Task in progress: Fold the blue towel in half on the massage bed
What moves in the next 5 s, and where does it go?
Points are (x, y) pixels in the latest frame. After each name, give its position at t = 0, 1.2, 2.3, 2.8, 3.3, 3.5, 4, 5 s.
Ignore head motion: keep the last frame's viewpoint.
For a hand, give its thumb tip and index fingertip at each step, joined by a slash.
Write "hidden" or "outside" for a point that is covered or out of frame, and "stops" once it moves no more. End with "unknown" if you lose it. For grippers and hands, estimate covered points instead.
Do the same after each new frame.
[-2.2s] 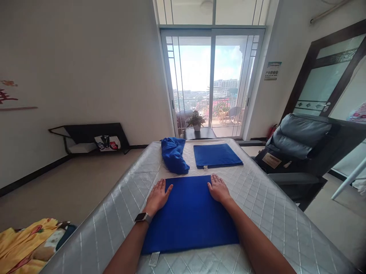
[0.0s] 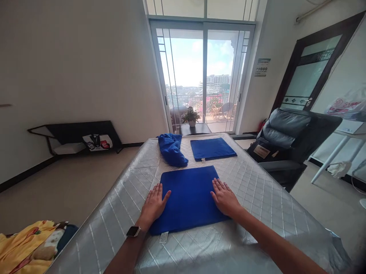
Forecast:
left hand: (169, 195)/(164, 186) (170, 224)/(162, 206) (213, 187)/(207, 178) (170, 191)/(166, 183) (168, 191)/(163, 184) (171, 188)/(163, 180) (214, 173)/(210, 168) (173, 178)/(169, 172)
right hand: (211, 192)/(212, 182) (215, 206)/(217, 192) (210, 187)/(212, 178) (209, 187)/(212, 177) (206, 174)/(209, 167) (206, 174)/(209, 167) (208, 177)/(208, 168) (207, 177)/(209, 169)

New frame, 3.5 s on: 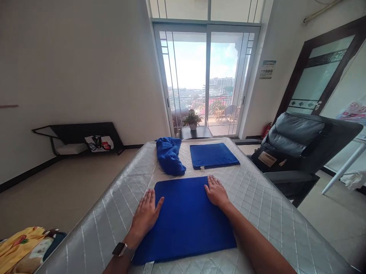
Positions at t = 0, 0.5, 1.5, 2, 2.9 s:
left hand: (165, 201)/(157, 191) (214, 184)/(210, 177) (168, 188)/(164, 181) (185, 192)/(179, 181) (161, 217)/(155, 202)
right hand: (205, 185)/(209, 177) (207, 188)/(208, 177) (206, 189)/(208, 179) (207, 199)/(210, 188) (209, 205)/(210, 191)

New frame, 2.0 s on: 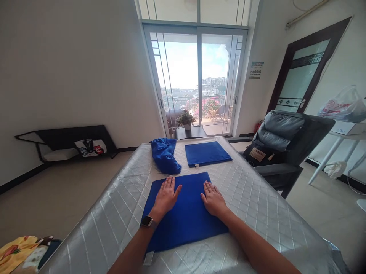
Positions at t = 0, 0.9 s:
left hand: (181, 188)/(174, 178) (158, 212)/(152, 199)

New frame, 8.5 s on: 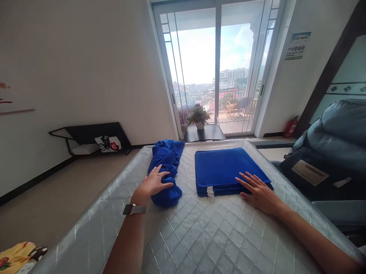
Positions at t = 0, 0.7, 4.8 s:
blue towel: (165, 177) (157, 181) hidden
right hand: (241, 194)/(235, 180) (200, 194)/(198, 178) unknown

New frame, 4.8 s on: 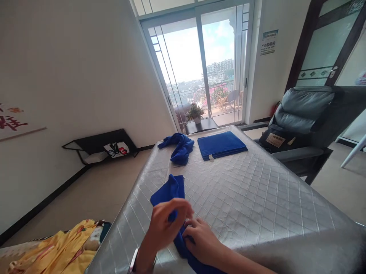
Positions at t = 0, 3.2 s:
blue towel: (176, 209) (209, 206)
left hand: (185, 198)/(189, 195) (114, 169)/(113, 169)
right hand: (187, 240)/(179, 243) (295, 156)/(293, 155)

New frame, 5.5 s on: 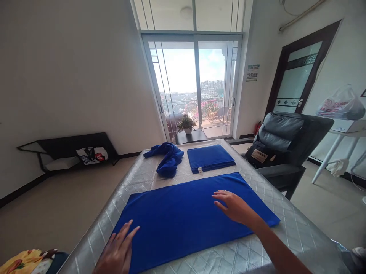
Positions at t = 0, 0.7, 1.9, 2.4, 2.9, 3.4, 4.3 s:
left hand: (138, 235)/(148, 221) (187, 192)/(188, 185) (135, 205)/(131, 197) (135, 204)/(132, 196) (135, 201)/(130, 195) (194, 189)/(192, 182) (139, 199)/(132, 194)
right hand: (214, 202)/(211, 196) (190, 192)/(191, 184) (232, 180)/(235, 173) (232, 179)/(235, 173) (217, 185)/(216, 178) (189, 193)/(187, 183) (233, 180)/(234, 173)

